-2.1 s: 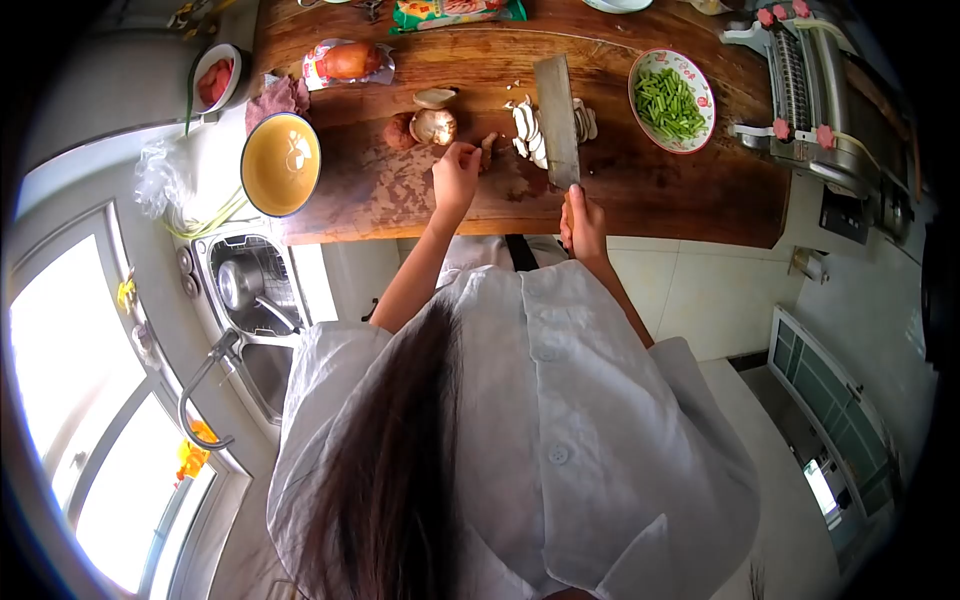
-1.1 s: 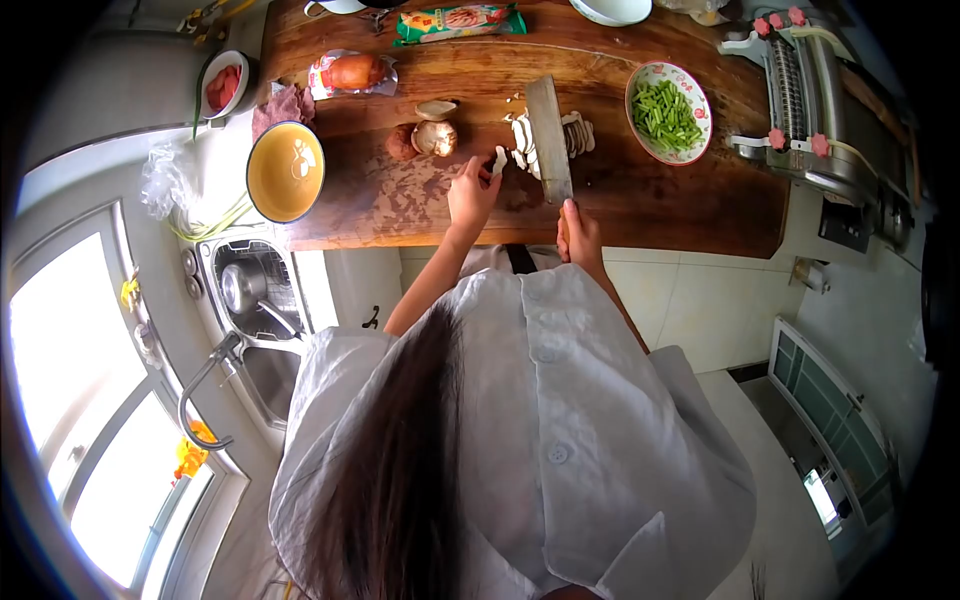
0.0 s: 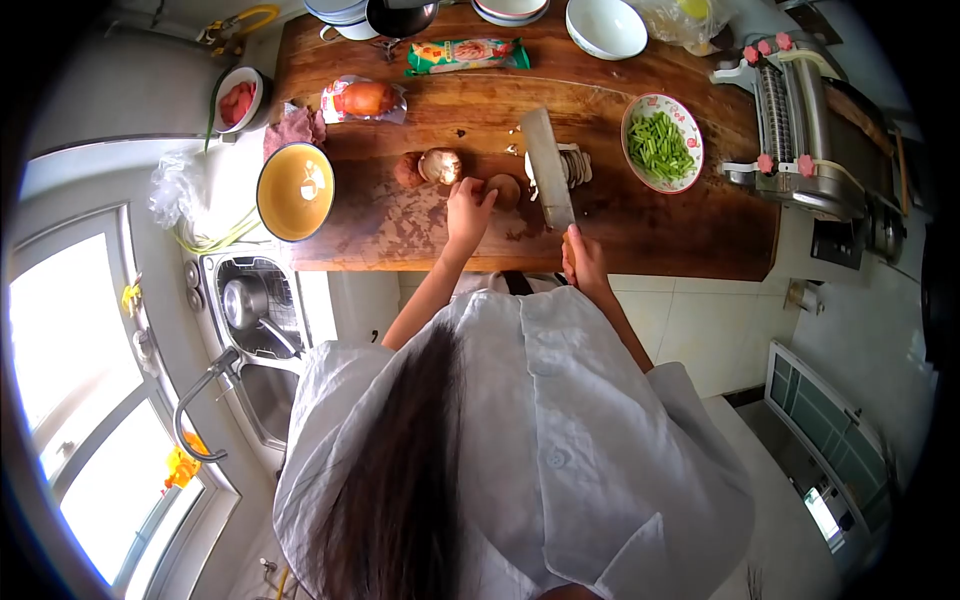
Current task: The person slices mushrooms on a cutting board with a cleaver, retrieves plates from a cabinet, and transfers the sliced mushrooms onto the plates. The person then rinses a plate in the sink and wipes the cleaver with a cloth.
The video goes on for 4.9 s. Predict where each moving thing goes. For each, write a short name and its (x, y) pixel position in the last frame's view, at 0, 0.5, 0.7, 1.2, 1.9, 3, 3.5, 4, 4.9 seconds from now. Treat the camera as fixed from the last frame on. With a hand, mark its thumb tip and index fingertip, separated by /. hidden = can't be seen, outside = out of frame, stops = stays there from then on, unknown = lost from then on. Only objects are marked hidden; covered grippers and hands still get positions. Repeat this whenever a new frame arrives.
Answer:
steel cleaver with wooden handle: (549, 172) (515, 185) (503, 194) (518, 171) (524, 160) (519, 157) (508, 174) stops
left hand: (492, 194)/(480, 181) (502, 201)/(502, 185) (499, 204)/(499, 193) stops
right hand: (572, 226)/(569, 256) (536, 230)/(540, 240) (522, 245)/(534, 258) (539, 221)/(543, 250) (542, 210)/(540, 237) (540, 207)/(535, 235) (531, 223)/(534, 251) (520, 233)/(530, 230) (520, 229)/(528, 232)

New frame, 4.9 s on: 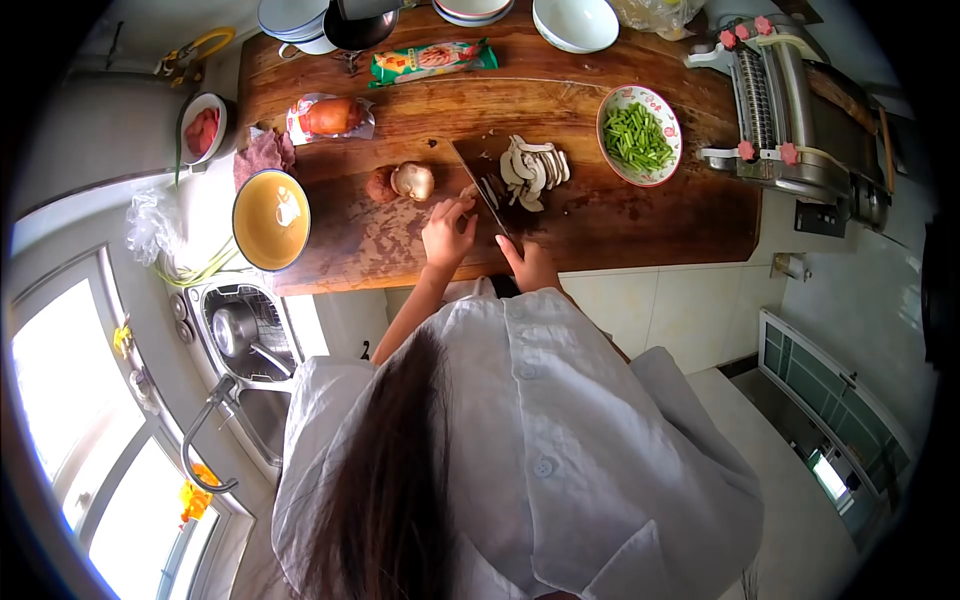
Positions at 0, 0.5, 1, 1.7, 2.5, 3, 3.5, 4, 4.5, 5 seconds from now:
steel cleaver with wooden handle: (486, 186) (480, 187) (501, 172) (481, 186) (483, 181) (478, 182) (478, 182) (482, 180) (477, 177) (485, 182)
right hand: (500, 240)/(509, 240) (500, 238)/(506, 241) (522, 222)/(518, 249) (509, 236)/(511, 264) (512, 228)/(515, 258) (506, 228)/(512, 259) (507, 227)/(512, 257) (509, 231)/(514, 258) (490, 228)/(495, 227) (516, 229)/(519, 258)

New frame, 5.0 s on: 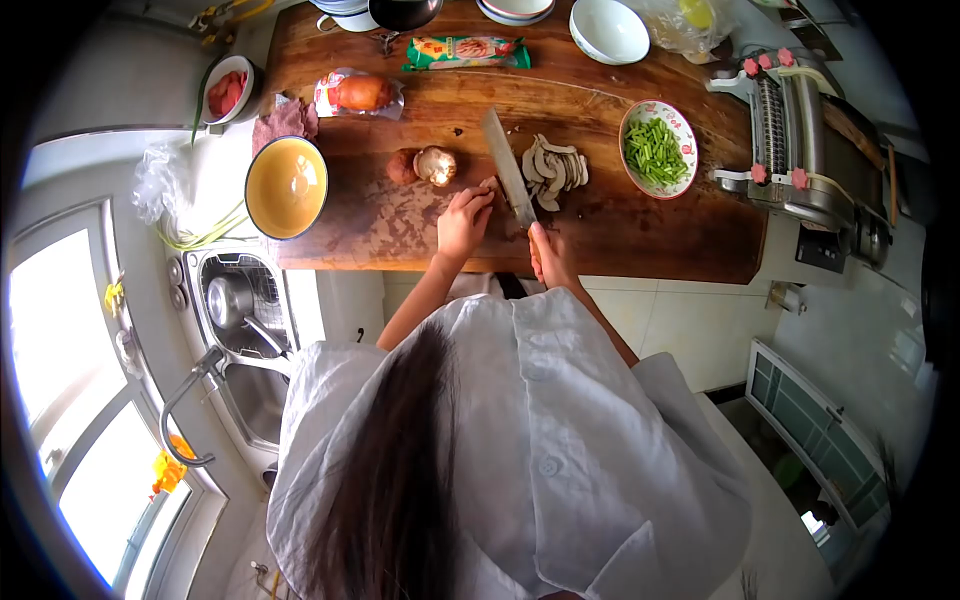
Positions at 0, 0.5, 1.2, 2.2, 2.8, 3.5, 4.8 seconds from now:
steel cleaver with wooden handle: (510, 172) (502, 185) (506, 177) (505, 174) (504, 148) (502, 180) (499, 176)
right hand: (535, 222)/(535, 252) (517, 237)/(521, 248) (531, 226)/(527, 255) (530, 226)/(529, 257) (517, 197)/(514, 224) (526, 230)/(524, 258) (523, 225)/(519, 255)

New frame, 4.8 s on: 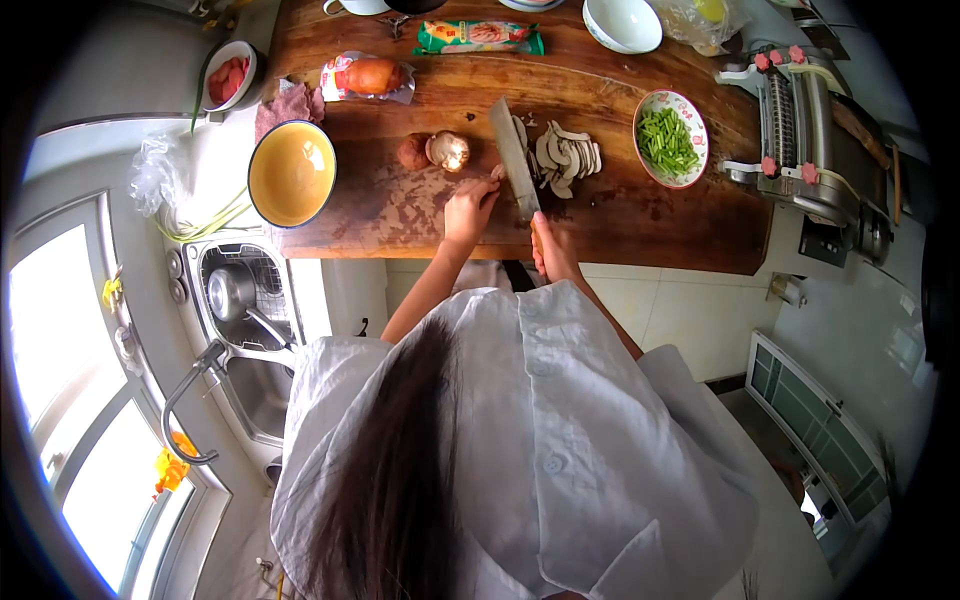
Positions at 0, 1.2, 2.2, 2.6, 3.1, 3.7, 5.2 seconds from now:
steel cleaver with wooden handle: (516, 162) (512, 165) (508, 164) (506, 131) (508, 166) (497, 144) (503, 161)
right hand: (540, 212)/(535, 242) (534, 215)/(534, 243) (527, 216)/(531, 246) (518, 189)/(516, 214) (532, 214)/(530, 244) (513, 194)/(512, 220) (528, 210)/(527, 240)

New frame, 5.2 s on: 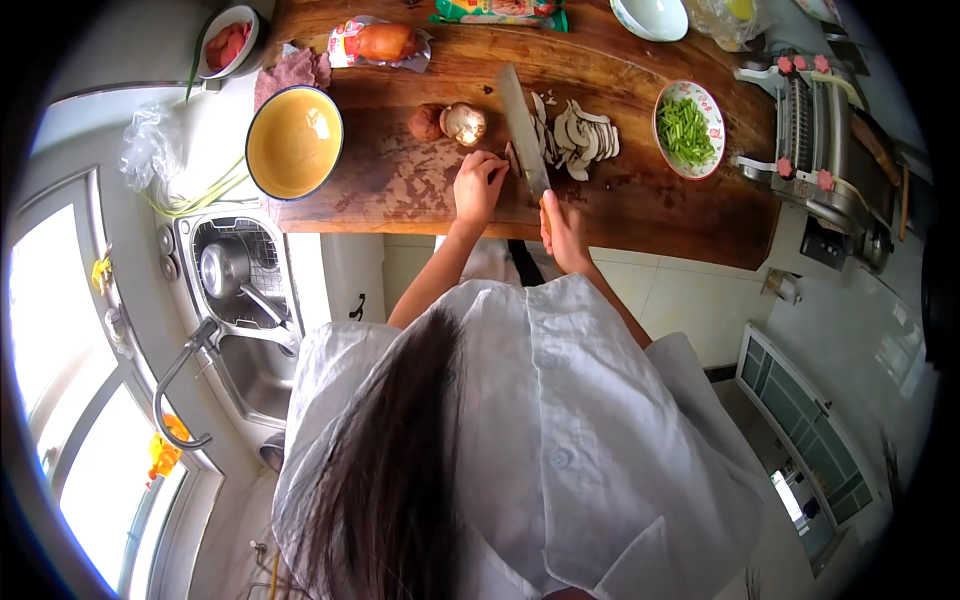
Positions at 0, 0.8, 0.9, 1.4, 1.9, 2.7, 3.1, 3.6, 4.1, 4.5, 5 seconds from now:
steel cleaver with wooden handle: (525, 138) (531, 136) (540, 114) (518, 144) (512, 113) (548, 115) (606, 137) (575, 137) (541, 142) (530, 136) (503, 148)
brown shiitake mushroom: (509, 157) (510, 158) (510, 157) (504, 158) (506, 156) (507, 138) hidden hidden hidden hidden hidden
brown shiitake mushroom with white underside: (462, 123) (462, 123) (462, 123) (462, 123) (462, 123) (462, 123) (469, 121) (490, 150) (500, 151) stops
left hand: (505, 167)/(503, 165) (505, 166)/(504, 161) (503, 166)/(502, 161) (503, 166)/(500, 162) (510, 162)/(509, 160) (506, 157)/(501, 138) (465, 125)/(461, 90) (489, 175)/(491, 157) (504, 175)/(498, 146) (504, 179)/(499, 152) (502, 174)/(501, 158)
right hand: (549, 191)/(546, 222) (549, 185)/(543, 216) (555, 168)/(541, 197) (542, 197)/(538, 230) (516, 162)/(519, 187) (557, 166)/(551, 194) (611, 196)/(597, 221) (590, 194)/(580, 221) (572, 194)/(568, 226) (564, 193)/(568, 222) (538, 204)/(542, 211)

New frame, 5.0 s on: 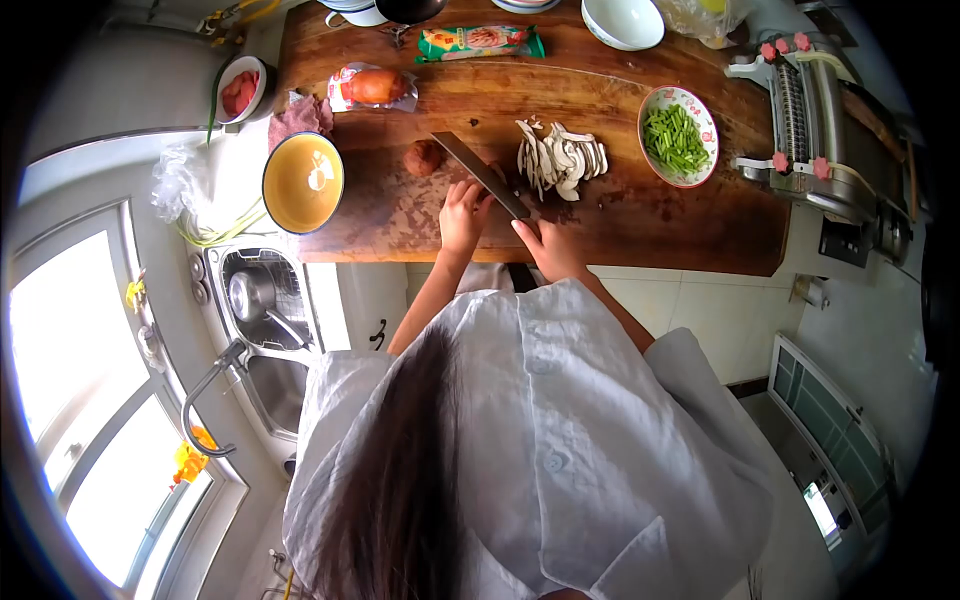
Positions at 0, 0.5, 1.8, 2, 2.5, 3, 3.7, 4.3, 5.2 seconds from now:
steel cleaver with wooden handle: (485, 177) (487, 188) (489, 170) (468, 182) (479, 185) (479, 156) (542, 142) (535, 148) (486, 128)
small brown and white mushroom piece: hidden hidden hidden (488, 164) (488, 164) (488, 164) (489, 157) (481, 146) (477, 146)
left hand: (489, 201)/(486, 187) (484, 198)/(485, 185) (492, 201)/(486, 184) (488, 202)/(485, 182) (486, 203)/(487, 188) (492, 198)/(487, 183) (495, 163)/(491, 154) (476, 154)/(469, 146) (475, 151)/(468, 149)
right hand: (519, 227)/(528, 234) (518, 238)/(544, 242) (527, 216)/(538, 235) (499, 234)/(524, 234) (506, 236)/(527, 234) (507, 205)/(518, 206) (566, 200)/(563, 229) (561, 202)/(558, 232) (510, 175)/(520, 201)

